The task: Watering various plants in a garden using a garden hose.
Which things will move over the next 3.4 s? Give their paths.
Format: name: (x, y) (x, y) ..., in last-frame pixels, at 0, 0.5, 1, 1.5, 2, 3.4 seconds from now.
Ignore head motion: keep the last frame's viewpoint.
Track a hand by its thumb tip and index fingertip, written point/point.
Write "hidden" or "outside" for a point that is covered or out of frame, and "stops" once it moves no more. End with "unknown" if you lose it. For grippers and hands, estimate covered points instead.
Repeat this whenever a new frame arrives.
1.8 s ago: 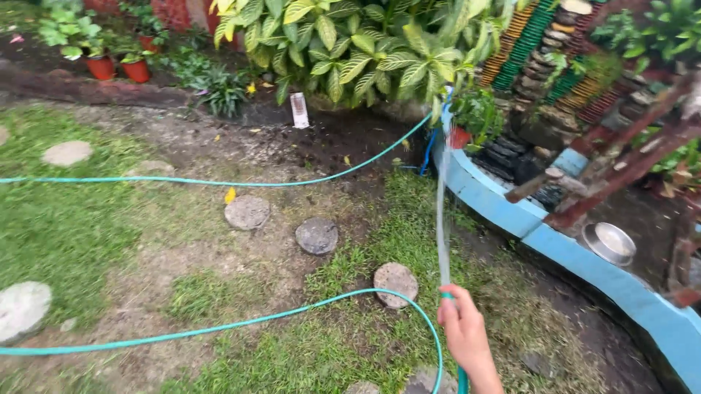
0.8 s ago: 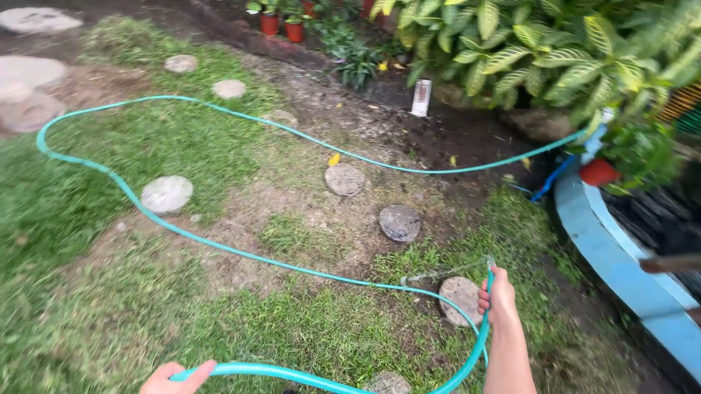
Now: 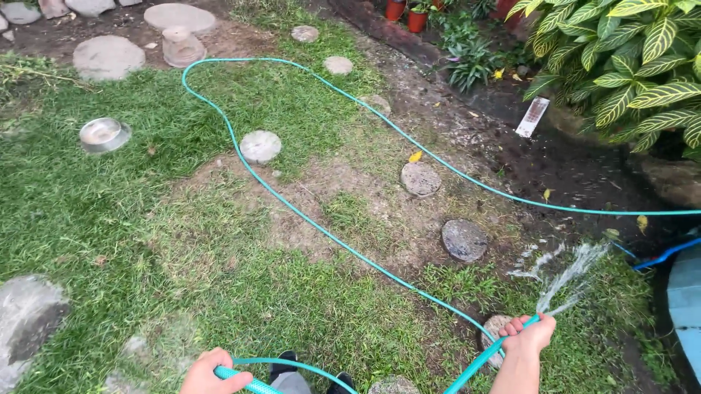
turquoise garden hose: (329, 234) (280, 211) (249, 175) (250, 116) (208, 39) outside
left hand: (248, 373)/(223, 374) (218, 329)/(196, 328) (190, 268)/(171, 265) (204, 158)/(192, 151) (195, 86)/(186, 79) outside
right hand: (541, 315)/(529, 323) (509, 289)/(497, 297) (468, 237)/(454, 242) (431, 131)/(422, 135) (389, 43)/(380, 47) outside

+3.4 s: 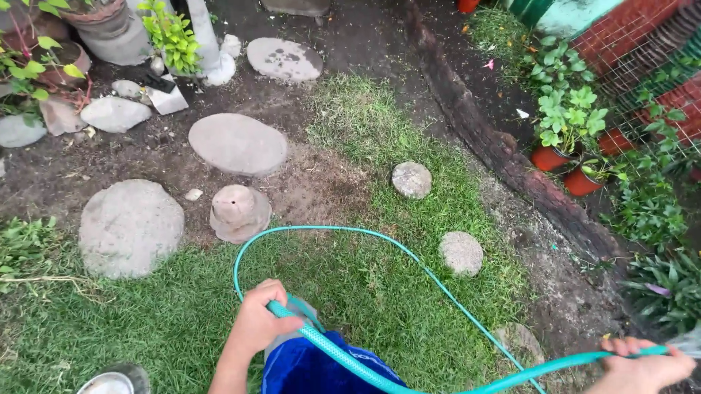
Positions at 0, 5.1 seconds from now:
turquoise garden hose: (383, 236) (551, 148)
right hand: (671, 350)/(649, 354) outside

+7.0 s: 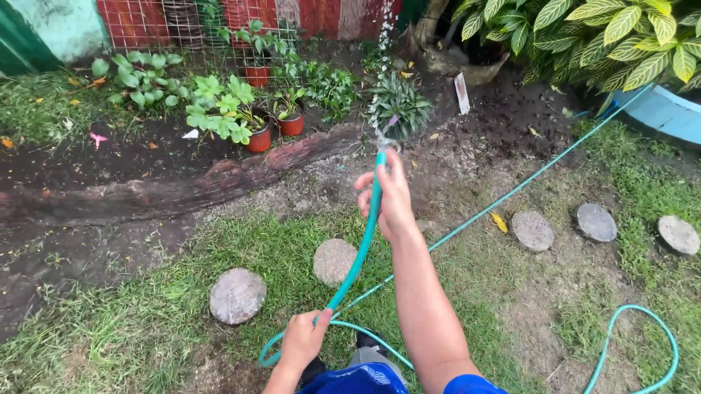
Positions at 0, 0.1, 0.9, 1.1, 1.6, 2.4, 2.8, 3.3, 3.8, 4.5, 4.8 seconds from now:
turquoise garden hose: (360, 257) (358, 256) (350, 271) (351, 271) (357, 272) (356, 272) (356, 266) (352, 268) (347, 260) (342, 260) (342, 263)
left hand: (331, 309)/(316, 334) (329, 310)/(312, 336) (322, 320)/(304, 348) (324, 320)/(304, 347) (328, 322)/(304, 347) (331, 321)/(305, 346) (330, 322)/(308, 347) (328, 323)/(309, 349) (323, 321)/(306, 348) (324, 321)/(305, 345) (328, 325)/(313, 347)
right hand: (380, 163)/(379, 153) (384, 154)/(360, 172) (358, 171)/(351, 188) (361, 169)/(355, 186) (359, 170)/(353, 188) (363, 169)/(359, 184) (365, 156)/(358, 178) (369, 152)/(359, 175) (363, 150)/(353, 156) stops

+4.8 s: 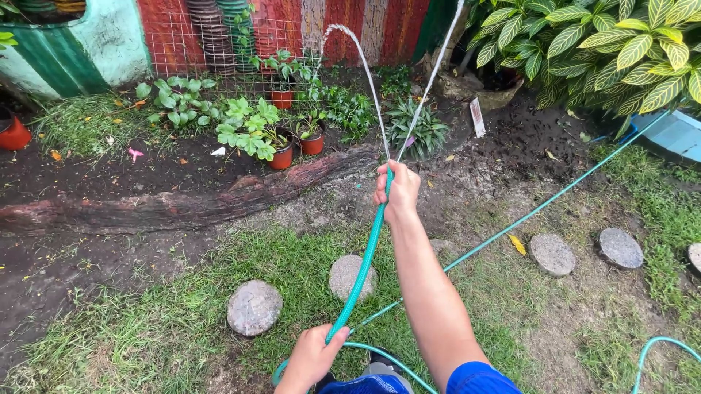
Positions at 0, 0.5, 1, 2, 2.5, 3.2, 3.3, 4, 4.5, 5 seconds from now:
turquoise garden hose: (364, 267) (359, 246) (357, 264) (360, 360) stops
left hand: (349, 328)/(334, 350) (341, 287)/(337, 277) (391, 192)/(384, 185) (378, 205)/(370, 198) (375, 205)/(367, 199) (366, 206)/(359, 201) (365, 206)/(358, 201) (358, 205)/(351, 200) (353, 206)/(347, 202) (354, 209)/(348, 205)
right hand: (390, 162)/(379, 170) (378, 169)/(367, 176) (372, 185)/(362, 194) (370, 196)/(358, 210) (372, 198)/(360, 213) (366, 200)/(354, 213) (366, 200)/(354, 213) (362, 201)/(350, 214) (360, 203)/(349, 214) (364, 207)/(352, 219)

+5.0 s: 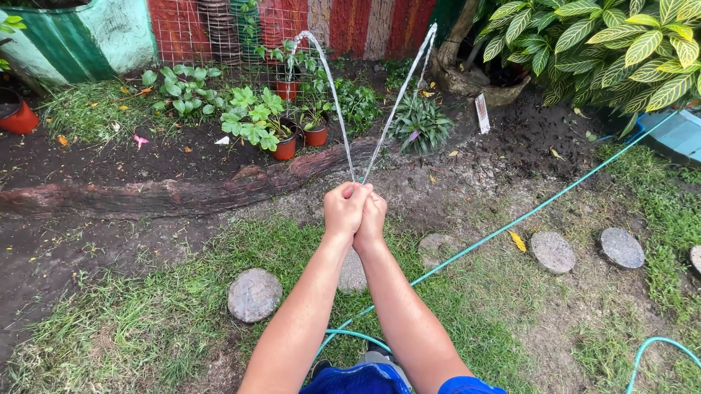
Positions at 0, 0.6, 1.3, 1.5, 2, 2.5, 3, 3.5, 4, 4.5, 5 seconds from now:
turquoise garden hose: (348, 333) (366, 329) (429, 270) (442, 266) (463, 260) (463, 259) (461, 257) (458, 259) outside (516, 223) (454, 256)
left hand: (349, 187)/(344, 185) (375, 194)/(369, 191) (426, 177)/(419, 177) (436, 176)/(428, 176) (449, 181)/(441, 181) (447, 181)/(441, 180) (444, 180)/(439, 179) (443, 185)/(439, 184) (430, 181)/(427, 195) (423, 187)/(421, 198) (435, 186)/(430, 197)
right hand: (360, 187)/(348, 198) (384, 193)/(373, 205) (433, 177)/(424, 189) (444, 176)/(435, 188) (462, 178)/(453, 190) (464, 178)/(454, 189) (462, 179)/(452, 190) (457, 188)/(443, 193) (442, 176)/(431, 180) (460, 171)/(456, 182) (458, 168)/(454, 177)

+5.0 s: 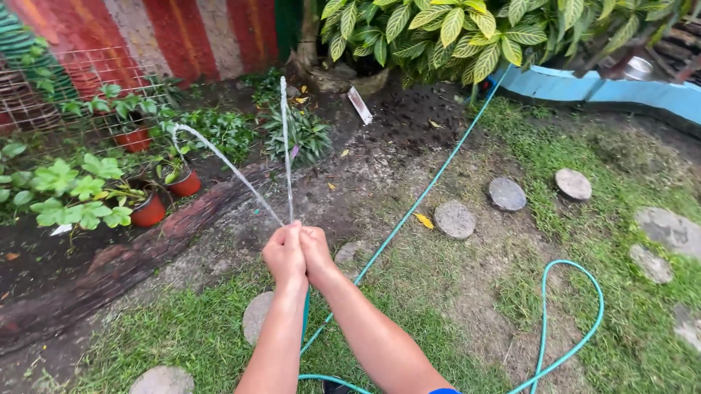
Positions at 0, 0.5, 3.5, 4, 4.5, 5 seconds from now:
turquoise garden hose: (318, 333) (316, 333) (206, 326) (124, 360) (91, 360) (97, 363)
left hand: (279, 253)/(279, 265) (297, 245)/(295, 257) unknown
right hand: (291, 230)/(288, 244) (292, 226)/(290, 243) (138, 227)/(144, 247) (58, 235)/(60, 257) (37, 224)/(34, 241) (48, 224)/(41, 240)

